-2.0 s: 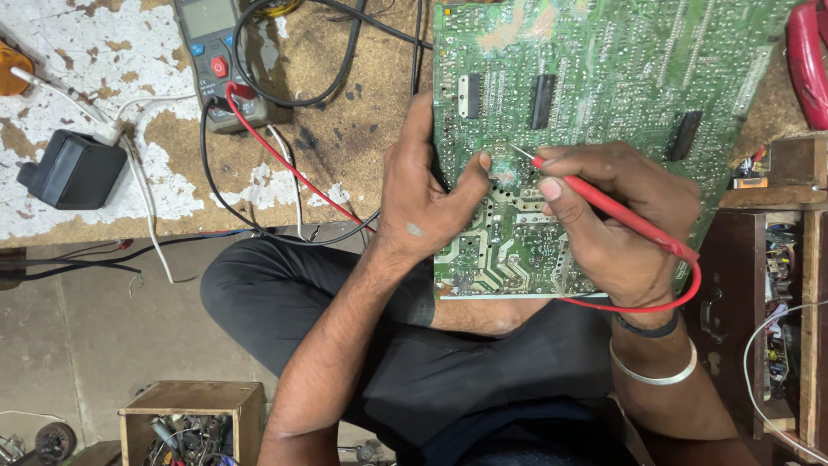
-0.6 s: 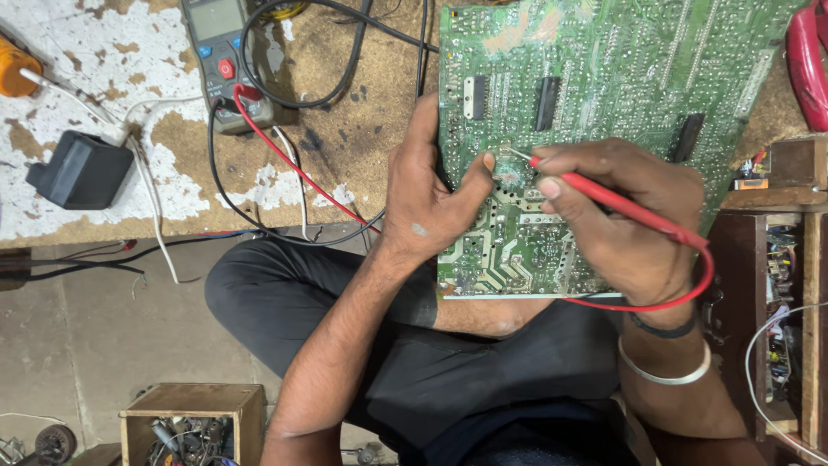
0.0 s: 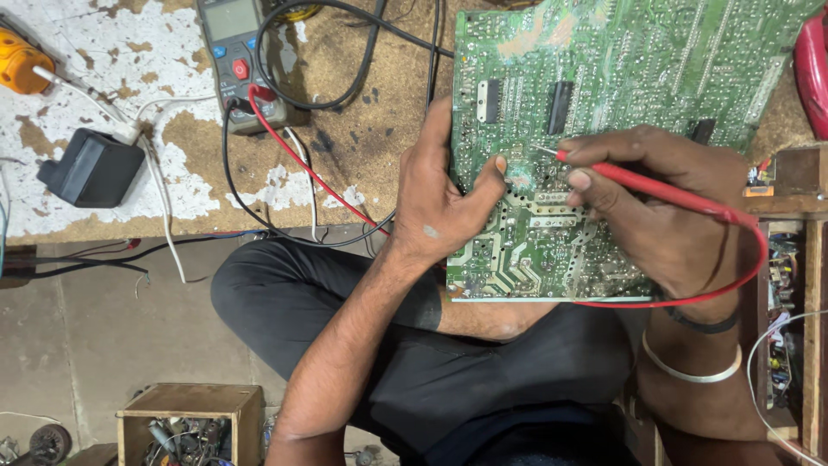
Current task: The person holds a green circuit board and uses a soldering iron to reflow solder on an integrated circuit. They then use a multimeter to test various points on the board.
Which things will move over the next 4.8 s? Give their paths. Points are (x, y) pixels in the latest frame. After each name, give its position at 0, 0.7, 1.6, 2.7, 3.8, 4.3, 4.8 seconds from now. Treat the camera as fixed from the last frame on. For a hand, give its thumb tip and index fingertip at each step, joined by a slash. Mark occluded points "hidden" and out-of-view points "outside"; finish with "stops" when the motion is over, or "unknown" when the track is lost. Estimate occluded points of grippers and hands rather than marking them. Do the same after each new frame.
red multimeter probe: (643, 185) (635, 180) (625, 182) (616, 186) (615, 188) (614, 187) (621, 177)

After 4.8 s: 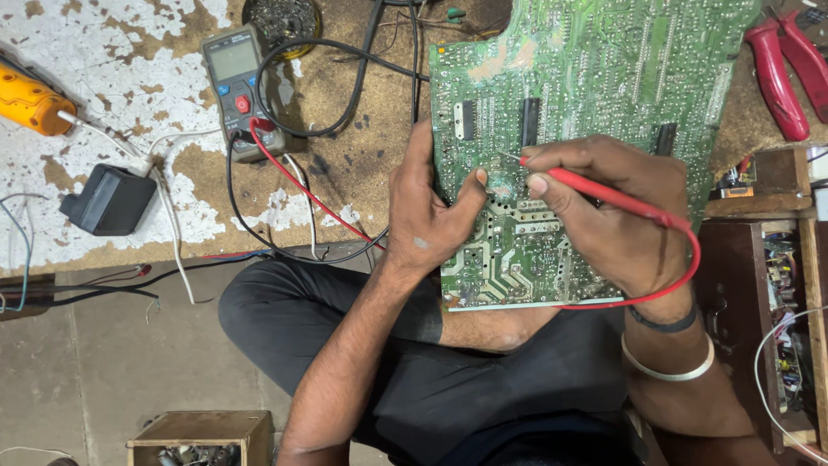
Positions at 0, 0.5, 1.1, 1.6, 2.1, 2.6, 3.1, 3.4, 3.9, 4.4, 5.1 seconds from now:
green circuit board: (577, 132) (576, 130) (581, 131) (579, 125) (563, 132) (566, 133) (560, 126) (559, 131) (555, 137) (565, 134) (567, 122)
red multimeter probe: (593, 189) (596, 188) (589, 208) outside (719, 84) stops
red-handled pliers: (781, 58) (781, 58) (781, 58) (781, 58) (814, 49) (774, 63) stops
red and black soldering iron: hidden hidden hidden hidden outside outside outside outside hidden hidden (609, 206)
left hand: (481, 170)/(460, 118) (482, 169)/(460, 118) (482, 170)/(463, 117) (477, 153)/(456, 112) (460, 149)/(450, 113) (462, 155)/(451, 114) (466, 150)/(453, 123) (468, 150)/(457, 110) (461, 156)/(443, 123) (456, 164)/(442, 122) (464, 158)/(448, 121)
right hand: (529, 183)/(532, 166) (534, 177)/(539, 162) (534, 184)/(536, 169) (815, 112)/(800, 109) outside outside outside outside unknown

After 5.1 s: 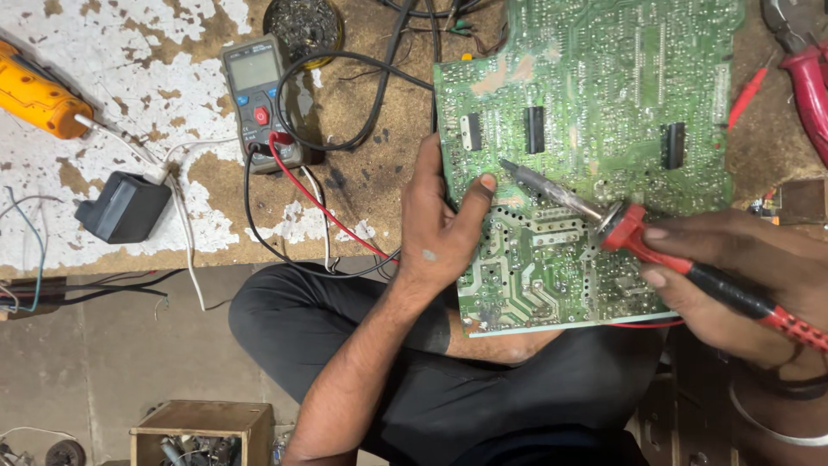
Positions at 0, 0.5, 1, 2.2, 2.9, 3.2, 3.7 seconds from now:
red and black soldering iron: (634, 233) (618, 230) (624, 211) (658, 169) (665, 164) (634, 191) hidden
right hand: (645, 260)/(659, 227) (636, 283)/(625, 256) (646, 255)/(629, 236) (684, 195)/(671, 169) (707, 188)/(682, 162) (694, 247)/(652, 224) unknown

